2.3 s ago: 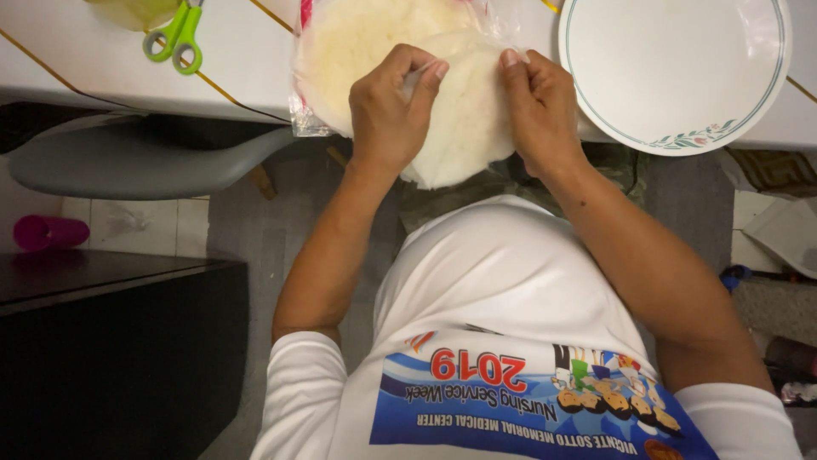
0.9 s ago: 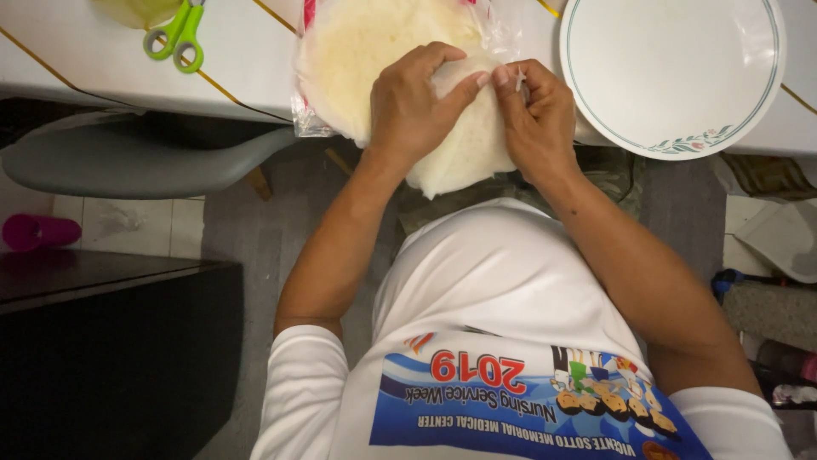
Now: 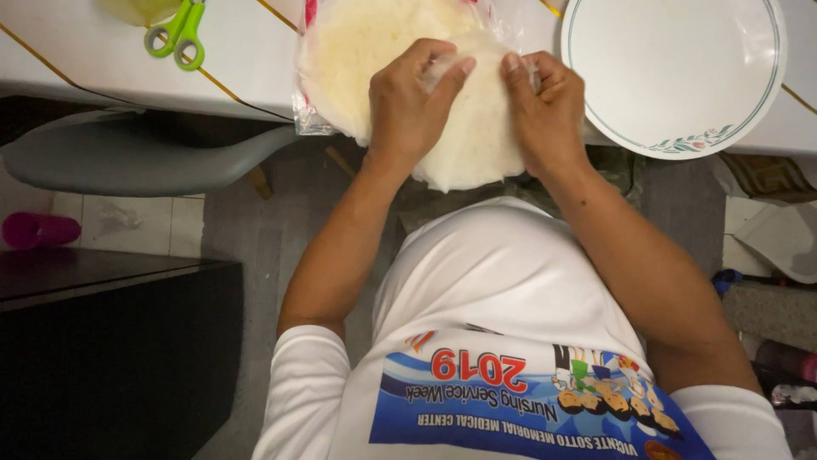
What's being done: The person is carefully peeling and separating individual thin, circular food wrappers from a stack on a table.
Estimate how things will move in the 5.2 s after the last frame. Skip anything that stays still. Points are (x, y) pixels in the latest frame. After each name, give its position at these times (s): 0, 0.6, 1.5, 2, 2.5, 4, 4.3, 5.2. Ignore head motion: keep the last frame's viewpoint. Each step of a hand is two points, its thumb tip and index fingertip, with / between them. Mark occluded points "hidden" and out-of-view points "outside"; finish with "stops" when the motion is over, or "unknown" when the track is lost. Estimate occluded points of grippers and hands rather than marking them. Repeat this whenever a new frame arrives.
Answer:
thin stack of round wrappers: (470, 118) (472, 102) (466, 97) (438, 114) (424, 115) (431, 122) (432, 127) (425, 137)
left hand: (469, 65)/(452, 60) (441, 84)/(397, 111) (473, 55)/(453, 58) (460, 70)/(448, 72) (403, 140)/(353, 115) (408, 114)/(408, 117) (410, 109)/(416, 124) (401, 110)/(409, 132)
right hand: (508, 54)/(511, 91) (532, 52)/(537, 90) (497, 110)/(544, 80) (447, 98)/(446, 12) (446, 95)/(466, 89) (448, 114)/(449, 110) (438, 116)/(445, 104) (464, 96)/(466, 102)

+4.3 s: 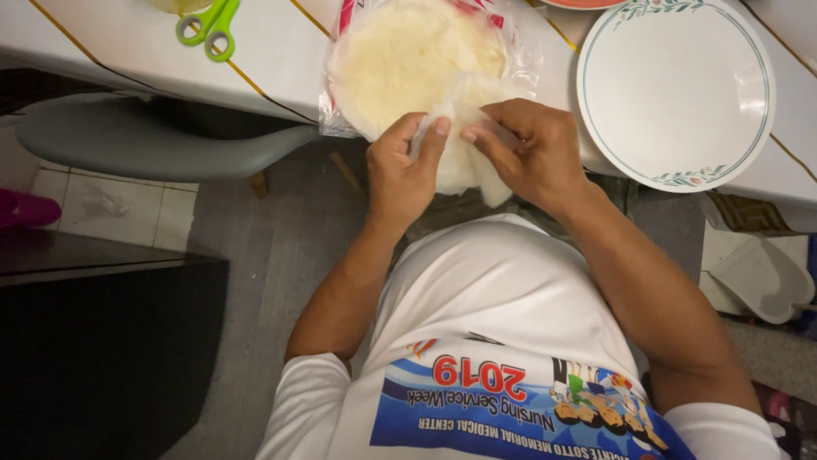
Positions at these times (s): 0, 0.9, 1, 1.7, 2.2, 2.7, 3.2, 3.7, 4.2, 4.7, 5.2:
thin stack of round wrappers: (460, 138) (450, 147) (448, 147) (453, 147) (453, 148) (459, 148) (459, 150) (459, 151) (458, 138) (456, 121) (451, 115)
single translucent wrapper: (490, 147) (488, 147) (487, 147) (497, 147) (500, 149) (503, 146) (511, 154) (517, 155) (521, 141) (520, 124) (523, 118)
left hand: (441, 119)/(443, 134) (430, 120)/(434, 141) (430, 119)/(434, 140) (429, 119)/(433, 140) (426, 119)/(433, 138) (449, 121)/(444, 144) (454, 114)/(446, 132) (441, 114)/(432, 137) (436, 112)/(408, 149) (439, 106)/(423, 136) (423, 96)/(417, 114)
right hand: (467, 128)/(474, 118) (492, 113)/(492, 118) (498, 111)/(497, 117) (521, 104)/(516, 116) (530, 101)/(523, 113) (489, 126)/(502, 122) (508, 121)/(519, 129) (519, 109)/(528, 122) (533, 103)/(540, 124) (541, 93)/(545, 118) (529, 90)/(562, 128)

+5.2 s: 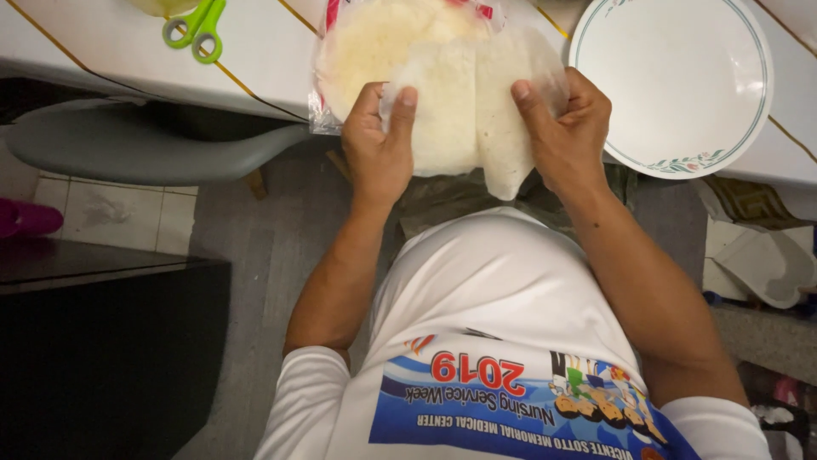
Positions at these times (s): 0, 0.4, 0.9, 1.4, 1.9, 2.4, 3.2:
thin stack of round wrappers: (439, 110) (437, 109) (433, 111) (428, 109) (422, 107) (415, 107) (406, 109)
single translucent wrapper: (513, 110) (518, 110) (523, 111) (527, 106) (528, 102) stops
left hand: (410, 91)/(406, 110) (398, 94)/(395, 115) (390, 96)/(385, 122) (379, 96)/(373, 120) (368, 95)/(367, 120) (359, 97)/(363, 106) (348, 98)/(351, 96)
right hand: (518, 82)/(553, 119) (530, 81)/(549, 113) (541, 79)/(557, 112) (549, 75)/(556, 102) (552, 75)/(560, 103) (557, 74)/(572, 111) (564, 74)/(574, 106)

